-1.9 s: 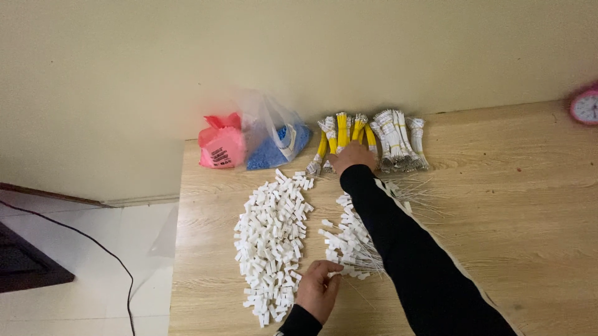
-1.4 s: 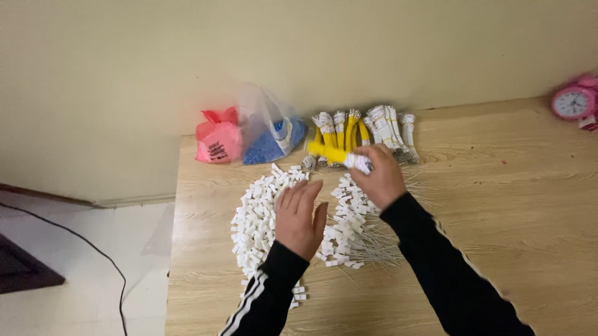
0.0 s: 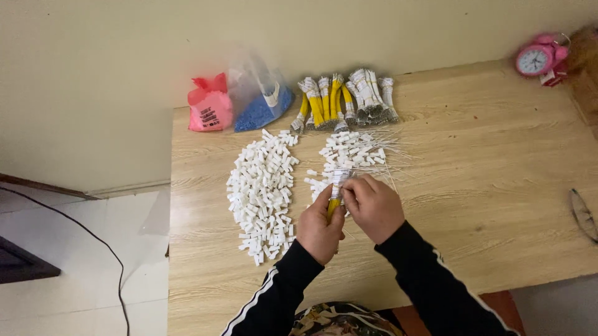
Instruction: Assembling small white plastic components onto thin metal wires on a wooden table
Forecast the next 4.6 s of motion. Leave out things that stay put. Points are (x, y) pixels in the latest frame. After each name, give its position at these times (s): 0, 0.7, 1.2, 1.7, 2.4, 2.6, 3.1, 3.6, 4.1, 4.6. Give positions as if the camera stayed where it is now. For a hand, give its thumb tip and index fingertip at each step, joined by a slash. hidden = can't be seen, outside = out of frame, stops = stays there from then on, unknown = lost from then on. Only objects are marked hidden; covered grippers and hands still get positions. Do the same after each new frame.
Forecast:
bundle of yellow wires: (335, 203) (330, 199) (325, 199) (320, 198) (313, 191) (325, 202) (327, 203) (328, 208) (312, 203) (295, 209)
white paper wrapper: (341, 180) (334, 180) (330, 179) (325, 178) (323, 178) (334, 191) (332, 186) (341, 201) (398, 200) (379, 250)
left hand: (339, 212)/(335, 188) (334, 204)/(328, 182) (331, 204)/(338, 176) (322, 196)/(324, 175) (316, 199)/(317, 175) (330, 207)/(330, 186) (331, 203)/(328, 183) (328, 215)/(336, 195) (313, 205)/(315, 189) (297, 207)/(295, 197)
right hand: (344, 191)/(346, 187) (337, 196)/(344, 192) (347, 184)/(345, 181) (354, 167)/(354, 169) (356, 173)/(351, 174) (360, 164)/(357, 165) (343, 183)/(332, 172) (341, 201)/(337, 191) (411, 192)/(409, 193) (385, 242)/(382, 237)

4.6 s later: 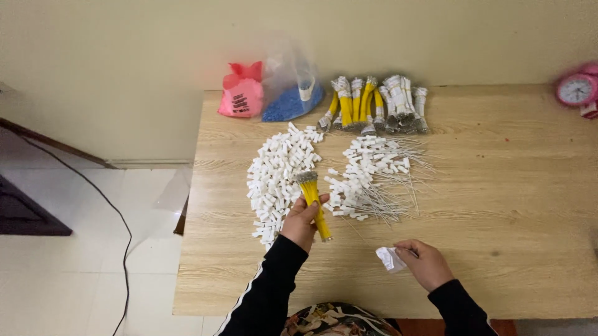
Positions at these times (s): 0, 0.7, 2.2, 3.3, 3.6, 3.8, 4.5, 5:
bundle of yellow wires: (315, 205) (286, 206) (351, 212) (353, 193) (358, 204) (350, 203) (353, 193) (351, 197)
left hand: (317, 203)/(316, 193) (290, 202)/(287, 198) (356, 219)/(359, 205) (355, 204)/(355, 187) (357, 212)/(363, 195) (354, 204)/(352, 181) (354, 205)/(350, 189) (349, 210)/(349, 192)
right hand: (399, 251)/(396, 246) (263, 182)/(259, 169) (358, 203)/(359, 202) (364, 213)/(363, 210) (393, 176)/(385, 178) (365, 204)/(364, 204) (378, 201)/(377, 200) (367, 197)/(364, 193)

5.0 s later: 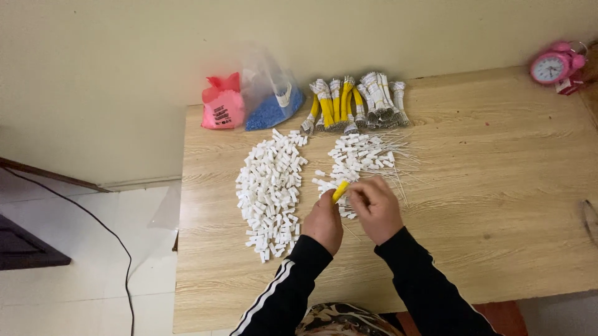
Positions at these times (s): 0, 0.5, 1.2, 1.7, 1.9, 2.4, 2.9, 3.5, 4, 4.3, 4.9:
bundle of yellow wires: (337, 195) (335, 204) (324, 188) (343, 206) (333, 199) (336, 200) (355, 219) (351, 248) (355, 244) (356, 245) (363, 211)
left hand: (336, 208)/(335, 191) (339, 207)/(336, 185) (326, 202)/(323, 186) (347, 219)/(349, 197) (335, 205)/(331, 182) (337, 213)/(337, 191) (348, 231)/(358, 215) (346, 256)/(352, 243) (350, 250)/(356, 237) (352, 249)/(359, 235) (361, 218)/(352, 187)
right hand: (351, 193)/(348, 190) (343, 202)/(343, 195) (365, 188)/(361, 189) (367, 184)/(366, 185) (345, 205)/(343, 195) (347, 209)/(346, 200) (407, 175)/(405, 174) (488, 159)/(484, 157) (513, 143)/(521, 135) (500, 140)/(509, 130) (420, 163)/(414, 154)

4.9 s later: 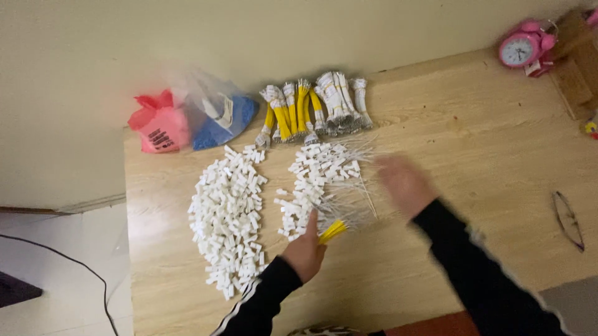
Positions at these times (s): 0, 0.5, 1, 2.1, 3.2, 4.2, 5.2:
bundle of yellow wires: (330, 232) (339, 278) (439, 212) (442, 208) (449, 216) stops
small bunch of yellow wires: hidden hidden hidden hidden (492, 217) (341, 259) (352, 270)
left hand: (326, 247)/(314, 211) (335, 290)/(336, 241) (309, 272)/(310, 245) (305, 267)/(308, 251) (315, 279)/(318, 261) (277, 253)/(289, 239) (258, 252)/(260, 245)
right hand: (386, 176)/(378, 166) (334, 284)/(339, 276) (441, 224)/(448, 221) (457, 201)/(457, 201) (508, 207)/(494, 194) (341, 260)/(335, 261) (338, 251)/(340, 258)

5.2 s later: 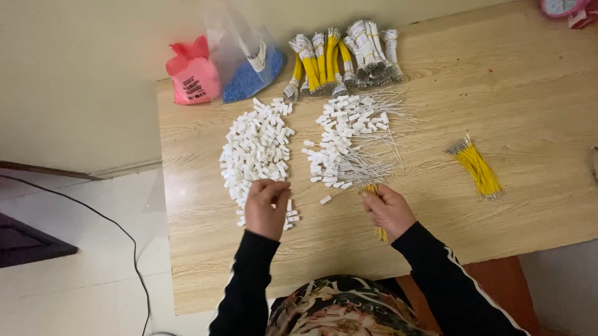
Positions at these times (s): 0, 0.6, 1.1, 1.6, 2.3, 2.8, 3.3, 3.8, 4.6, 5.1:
small bunch of yellow wires: (377, 211) (354, 188) (353, 147) (368, 145) (375, 112) (399, 135) (395, 142) (374, 137) (362, 164) (360, 170)
pile of white wires with connectors: (348, 141) (348, 141) (354, 118) stops
single white wire with connector: (327, 200) (327, 200) (335, 186) (342, 174) (348, 193) (357, 183) (368, 184) (372, 171) (345, 175) (338, 172)
left hand: (286, 192)/(288, 185) (333, 219)/(337, 216) (335, 161)/(337, 156) (326, 179)/(328, 172) (321, 187)/(327, 181) (326, 172)/(330, 166) (357, 161)/(357, 162) (347, 153)/(348, 149) (337, 166)/(340, 163) (326, 172)/(322, 157)
right hand: (364, 193)/(365, 200) (349, 194)/(354, 194) (349, 147)/(353, 146) (361, 146)/(364, 159) (365, 113)/(371, 123) (398, 135)/(404, 137) (387, 146)/(393, 153) (372, 137)/(372, 145) (344, 166)/(346, 159) (342, 174)/(343, 168)

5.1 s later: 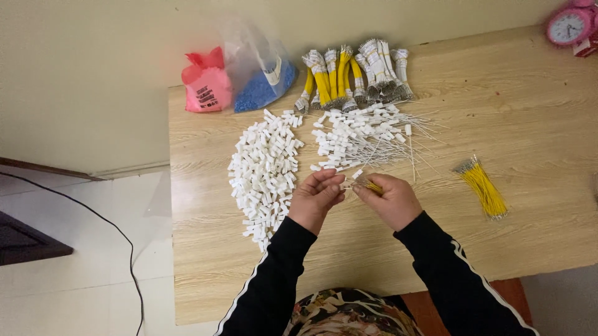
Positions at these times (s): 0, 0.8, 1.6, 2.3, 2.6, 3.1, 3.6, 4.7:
small bunch of yellow wires: (373, 187) (371, 190) (360, 195) (407, 169) (390, 198) (365, 190) (362, 195) (372, 195)
single white wire with connector: (350, 188) (349, 196) (348, 201) (356, 195) (359, 193) hidden hidden hidden
left hand: (337, 187)/(334, 171) (341, 195)/(336, 179) (339, 199)/(336, 190) (340, 194)/(336, 183) (340, 186)/(338, 180) (344, 197)/(344, 187) (349, 196)/(349, 194) (352, 193)/(350, 185)
right hand: (355, 190)/(356, 184) (357, 196)/(360, 188) (353, 202)/(355, 195) (405, 166)/(403, 176) (379, 176)/(378, 187) (358, 191)/(362, 202) (360, 194)/(363, 209) (359, 199)/(360, 201)

